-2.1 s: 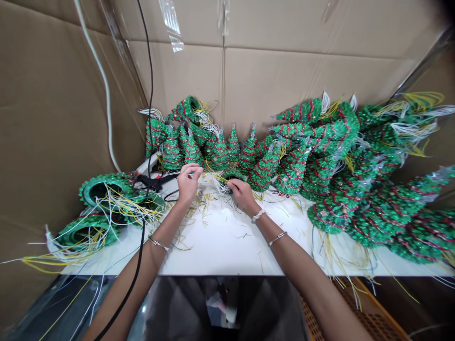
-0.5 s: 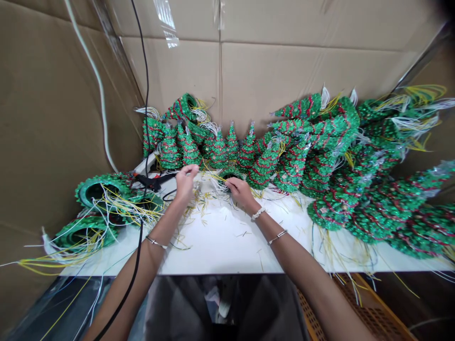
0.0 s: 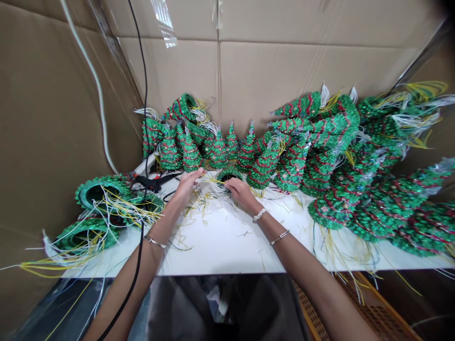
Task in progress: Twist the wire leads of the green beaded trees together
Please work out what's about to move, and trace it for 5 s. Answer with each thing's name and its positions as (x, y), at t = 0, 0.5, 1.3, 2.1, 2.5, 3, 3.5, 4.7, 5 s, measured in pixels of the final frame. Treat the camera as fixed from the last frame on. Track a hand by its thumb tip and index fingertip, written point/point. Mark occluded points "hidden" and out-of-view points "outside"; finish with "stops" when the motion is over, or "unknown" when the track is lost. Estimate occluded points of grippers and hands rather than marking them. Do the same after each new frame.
bunch of yellow wire leads: (217, 181) (216, 180) (220, 181) (217, 184) (212, 183) (216, 180) (222, 178) (227, 173) (229, 171)
left hand: (205, 169)/(206, 173) (204, 171)/(202, 171) (216, 178)/(213, 178) (217, 183)/(213, 186) (196, 168)/(196, 174) (196, 165)/(197, 172) (174, 163)/(177, 170) (227, 178)/(228, 177) (226, 177)/(225, 179)

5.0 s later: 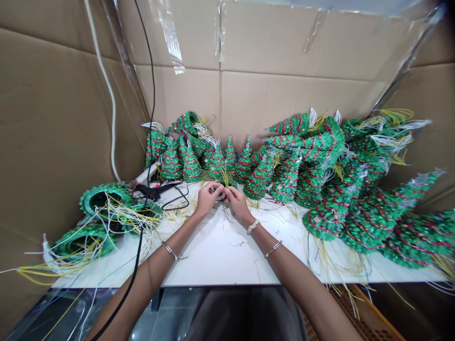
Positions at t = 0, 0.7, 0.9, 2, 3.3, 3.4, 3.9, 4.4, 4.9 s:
bunch of yellow wire leads: (226, 182) (222, 183) (221, 183) (218, 184) (218, 188) (219, 189) (219, 188) (222, 189) (223, 186)
left hand: (223, 187)/(222, 189) (219, 181)/(219, 180) (217, 181)/(217, 180) (216, 183)/(214, 182) (216, 183)/(216, 182) (217, 183)/(216, 182) (216, 183)/(216, 181) (217, 185)/(217, 185) (223, 190)/(223, 190)

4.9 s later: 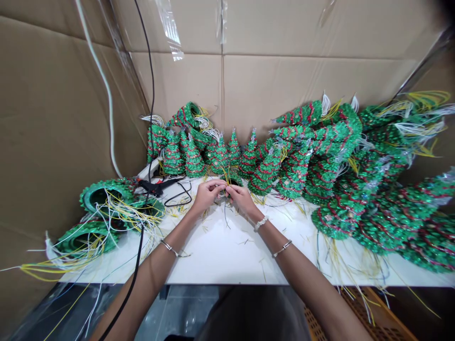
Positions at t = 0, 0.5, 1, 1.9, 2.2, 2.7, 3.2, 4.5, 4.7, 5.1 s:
left hand: (226, 186)/(227, 186) (226, 186)/(226, 186) (223, 183)/(223, 183) (221, 181)/(219, 180) (217, 178)/(216, 180) (225, 183)/(225, 183) (225, 184)/(224, 183) (221, 181)/(220, 179) stops
right hand: (226, 186)/(226, 196) (226, 187)/(227, 196) (228, 185)/(226, 185) (226, 190)/(220, 185) (225, 189)/(222, 186) (226, 187)/(226, 194) (228, 185)/(227, 192) (227, 188)/(223, 186) (227, 188)/(223, 186) (229, 184)/(226, 184)

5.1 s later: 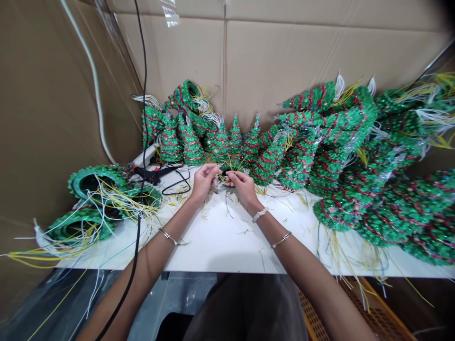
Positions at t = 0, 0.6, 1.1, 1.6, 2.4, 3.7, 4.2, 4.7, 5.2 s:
left hand: (220, 168)/(217, 167) (227, 175)/(226, 175) (223, 172)/(221, 171) (227, 174)/(224, 175) (224, 172)/(221, 172) (224, 172)/(222, 172) (226, 172)/(223, 172) (225, 172)/(225, 171) (220, 170)/(219, 168)
right hand: (229, 173)/(226, 173) (226, 175)/(227, 182) (228, 176)/(228, 176) (227, 176)/(228, 177) (231, 171)/(227, 176) (228, 179)/(222, 173) (227, 180)/(219, 175) (227, 178)/(221, 177) (230, 174)/(228, 175)

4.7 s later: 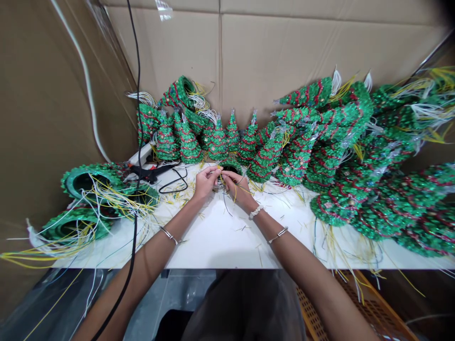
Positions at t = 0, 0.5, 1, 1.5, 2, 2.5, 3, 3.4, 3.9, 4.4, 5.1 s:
left hand: (222, 169)/(222, 169) (217, 167)/(216, 166) (225, 174)/(226, 174) (227, 177)/(227, 178) (225, 173)/(224, 173) (223, 171)/(221, 171) (223, 172)/(221, 172) (223, 171)/(221, 170) (222, 168)/(220, 169) stops
right hand: (224, 176)/(219, 174) (227, 171)/(226, 172) (224, 175)/(225, 184) (224, 177)/(224, 185) (225, 174)/(224, 180) (226, 174)/(225, 174) (225, 174)/(221, 176) (223, 175)/(221, 175) (226, 170)/(224, 171) (224, 176)/(219, 171) (226, 181)/(218, 169)

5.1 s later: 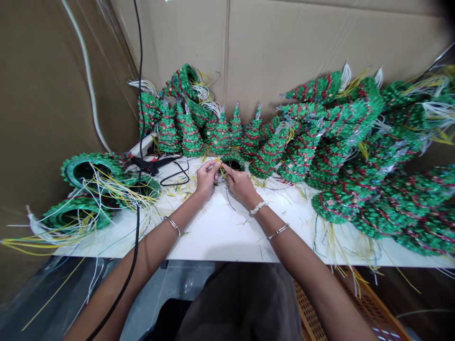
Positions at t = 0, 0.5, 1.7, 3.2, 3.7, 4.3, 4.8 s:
right hand: (228, 175)/(220, 163) (228, 177)/(219, 167) (228, 165)/(231, 162) (229, 164)/(225, 166) (227, 165)/(227, 167) stops

